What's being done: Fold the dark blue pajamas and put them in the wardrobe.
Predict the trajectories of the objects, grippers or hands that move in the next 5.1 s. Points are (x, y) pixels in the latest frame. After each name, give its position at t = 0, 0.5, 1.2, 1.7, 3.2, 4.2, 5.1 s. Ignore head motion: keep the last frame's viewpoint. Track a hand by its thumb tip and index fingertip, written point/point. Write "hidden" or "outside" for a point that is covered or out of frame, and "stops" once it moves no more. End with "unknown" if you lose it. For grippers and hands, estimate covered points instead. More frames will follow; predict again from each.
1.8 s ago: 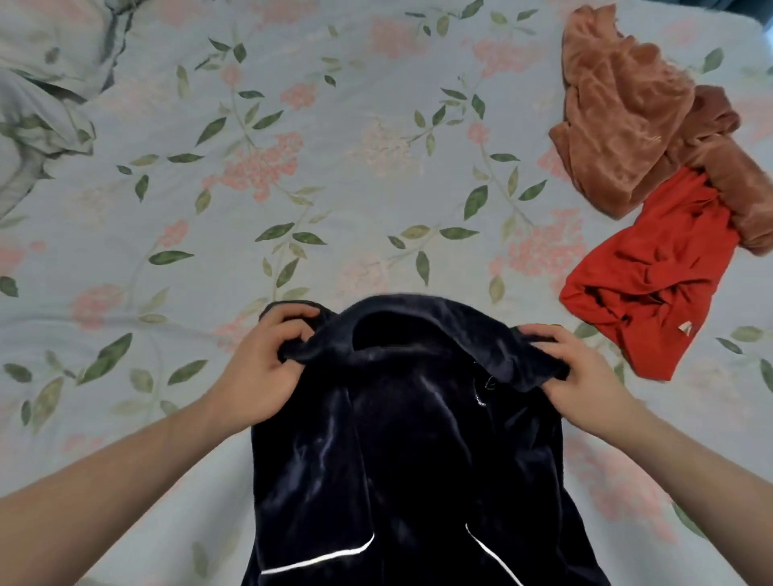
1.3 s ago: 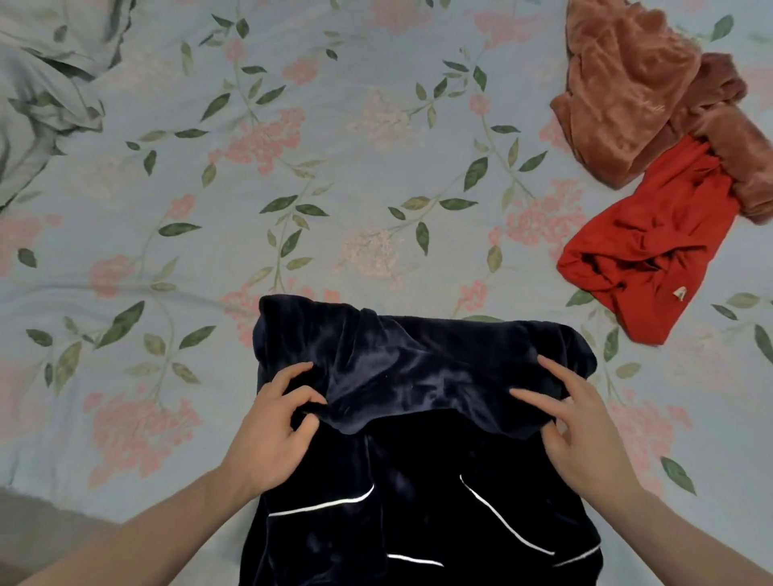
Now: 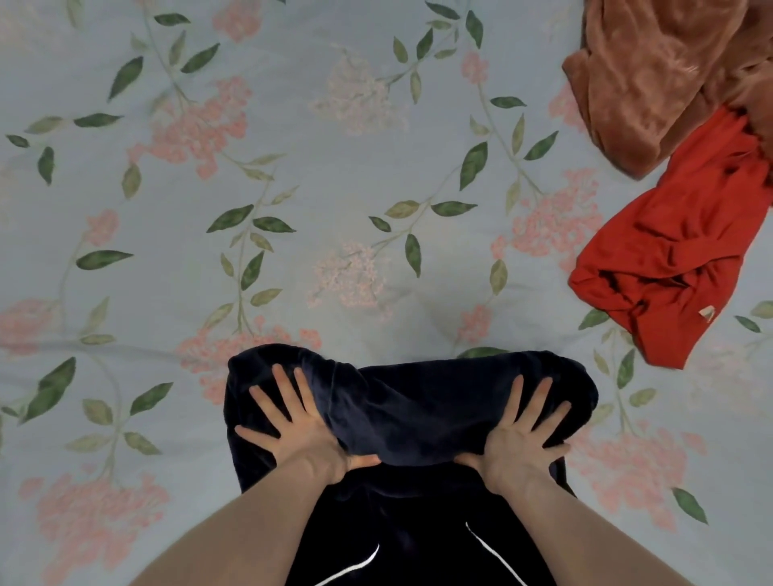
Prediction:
dark blue velvet pajamas: (408, 471) (410, 486) (423, 537) (425, 552) (416, 426) (413, 394) (411, 418)
left hand: (396, 442)/(284, 372) (394, 456)/(287, 372) outside outside (247, 368)/(233, 366) (313, 333)/(278, 323) (306, 336)/(296, 335)
right hand: (439, 444)/(532, 379) (440, 454)/(527, 380) outside/(609, 576) outside (490, 421)/(526, 362) (484, 360)/(517, 333) (482, 373)/(498, 398)

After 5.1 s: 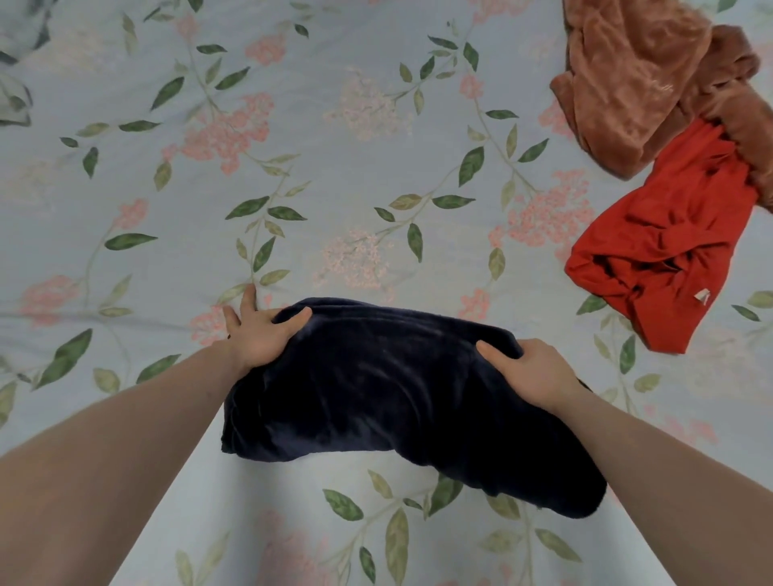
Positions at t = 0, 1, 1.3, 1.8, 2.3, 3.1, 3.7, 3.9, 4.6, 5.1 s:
dark blue velvet pajamas: (411, 393) (414, 402) (407, 395) (267, 381) (269, 384) (272, 371) (287, 369) (286, 378) outside hidden
left hand: (312, 309)/(301, 316) (494, 413)/(476, 373) (480, 356)/(463, 333) (268, 341)/(299, 336) (208, 375)/(171, 348) (243, 347)/(230, 306) (250, 350)/(235, 311) (248, 352)/(222, 310) outside unknown
right hand: (480, 345)/(497, 374) (574, 407)/(548, 408) (555, 391)/(550, 354) (289, 380)/(321, 278) (252, 387)/(304, 306) (299, 326)/(317, 294) (314, 325)/(330, 299) (314, 324)/(337, 295) outside/(318, 469) unknown

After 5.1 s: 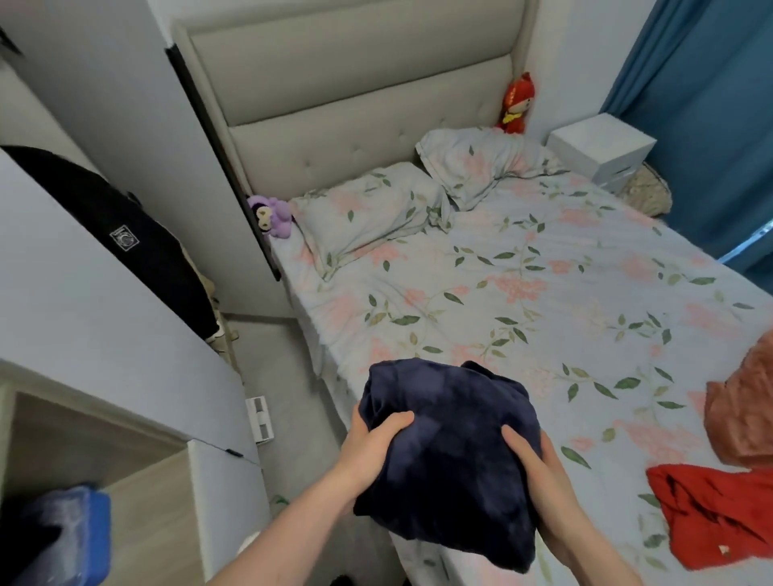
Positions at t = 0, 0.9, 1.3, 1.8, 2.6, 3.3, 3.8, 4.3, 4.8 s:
dark blue velvet pajamas: (449, 457) (296, 288) (194, 176) (89, 60) outside outside outside outside outside
left hand: (416, 412)/(388, 392) (237, 244)/(220, 247) (125, 126)/(108, 146) (16, 11)/outside outside outside outside outside outside
right hand: (501, 427)/(509, 409) (322, 230)/(343, 223) (218, 119)/(234, 118) (112, 11)/(132, 14) outside outside outside outside outside

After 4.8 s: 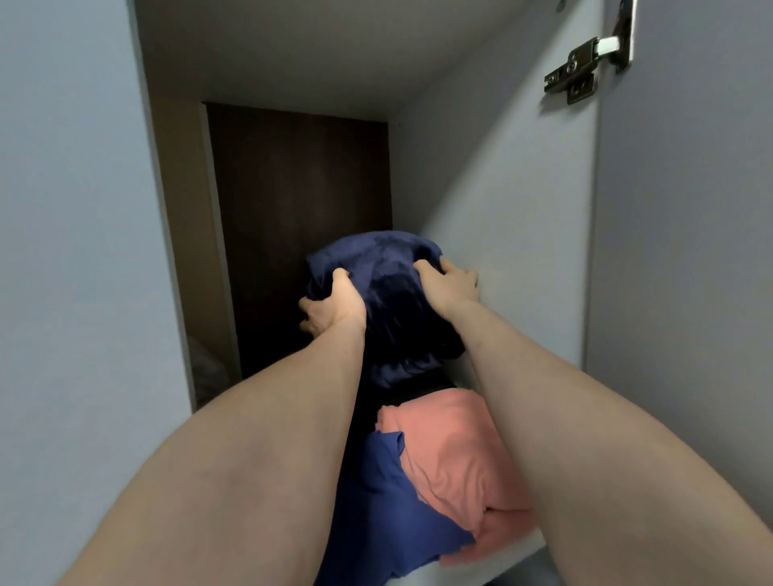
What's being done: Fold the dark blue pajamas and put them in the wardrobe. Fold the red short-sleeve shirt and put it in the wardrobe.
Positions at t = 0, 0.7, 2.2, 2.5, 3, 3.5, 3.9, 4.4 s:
dark blue velvet pajamas: (384, 302) (376, 330) (353, 360) (353, 360) (353, 360) hidden hidden hidden
left hand: (338, 270)/(308, 298) (350, 316)/(320, 338) (433, 369)/(438, 335) (457, 440)/(462, 402) outside unknown
right hand: (422, 261)/(434, 258) (393, 323)/(410, 308) (530, 414)/(520, 379) (592, 526)/(592, 465) outside unknown

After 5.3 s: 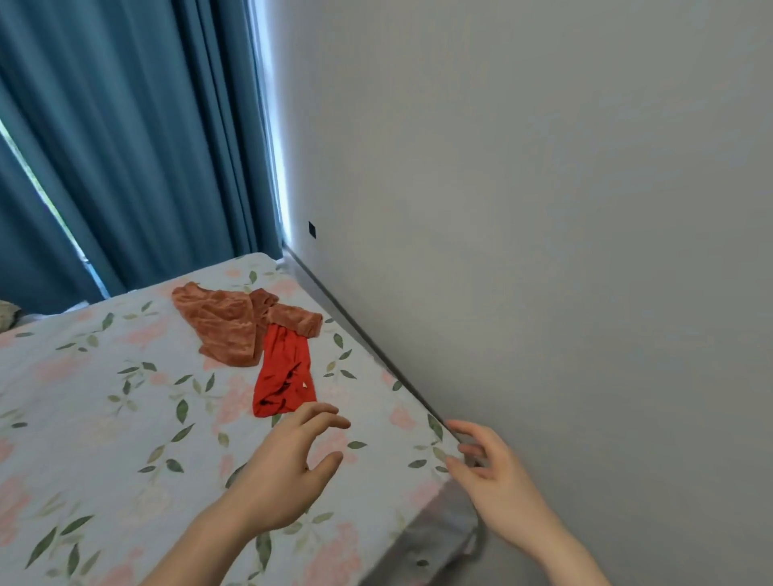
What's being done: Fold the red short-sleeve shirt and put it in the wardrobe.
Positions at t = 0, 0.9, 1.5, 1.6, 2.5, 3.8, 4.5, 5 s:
red short-sleeve shirt: (284, 375) (284, 375) (284, 375) (284, 375) (284, 375) (282, 367) (319, 278) (305, 272)
left hand: (341, 448)/(350, 422) (439, 356)/(430, 336) (415, 344)/(401, 329) (420, 345)/(403, 333) (351, 337)/(335, 339) (315, 368)/(306, 374) (296, 238)/(291, 233) (297, 254)/(284, 264)
right hand: (447, 459)/(442, 428) (504, 332)/(490, 313) (439, 316)/(418, 309) (436, 318)/(415, 311) (360, 289)/(344, 288) (324, 326)/(312, 327) (309, 258)/(294, 260) (301, 235)/(302, 236)

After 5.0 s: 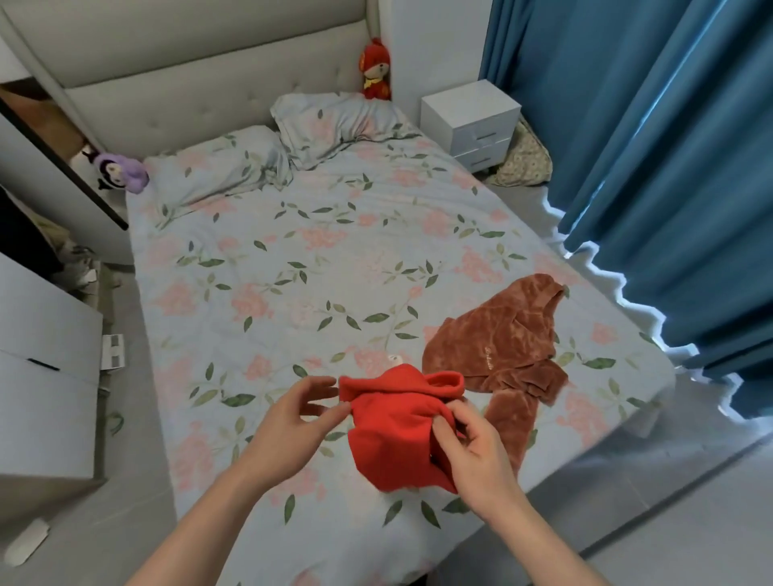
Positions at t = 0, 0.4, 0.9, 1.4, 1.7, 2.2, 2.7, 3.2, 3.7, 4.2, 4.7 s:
red short-sleeve shirt: (401, 429) (339, 453) (139, 556) (40, 578) outside outside outside outside outside outside outside
left hand: (351, 403)/(340, 380) (301, 458)/(304, 461) (86, 502)/(75, 500) outside outside outside outside outside outside outside outside
right hand: (434, 414)/(421, 416) (359, 451)/(351, 464) (264, 557)/outside outside outside outside outside outside outside outside outside

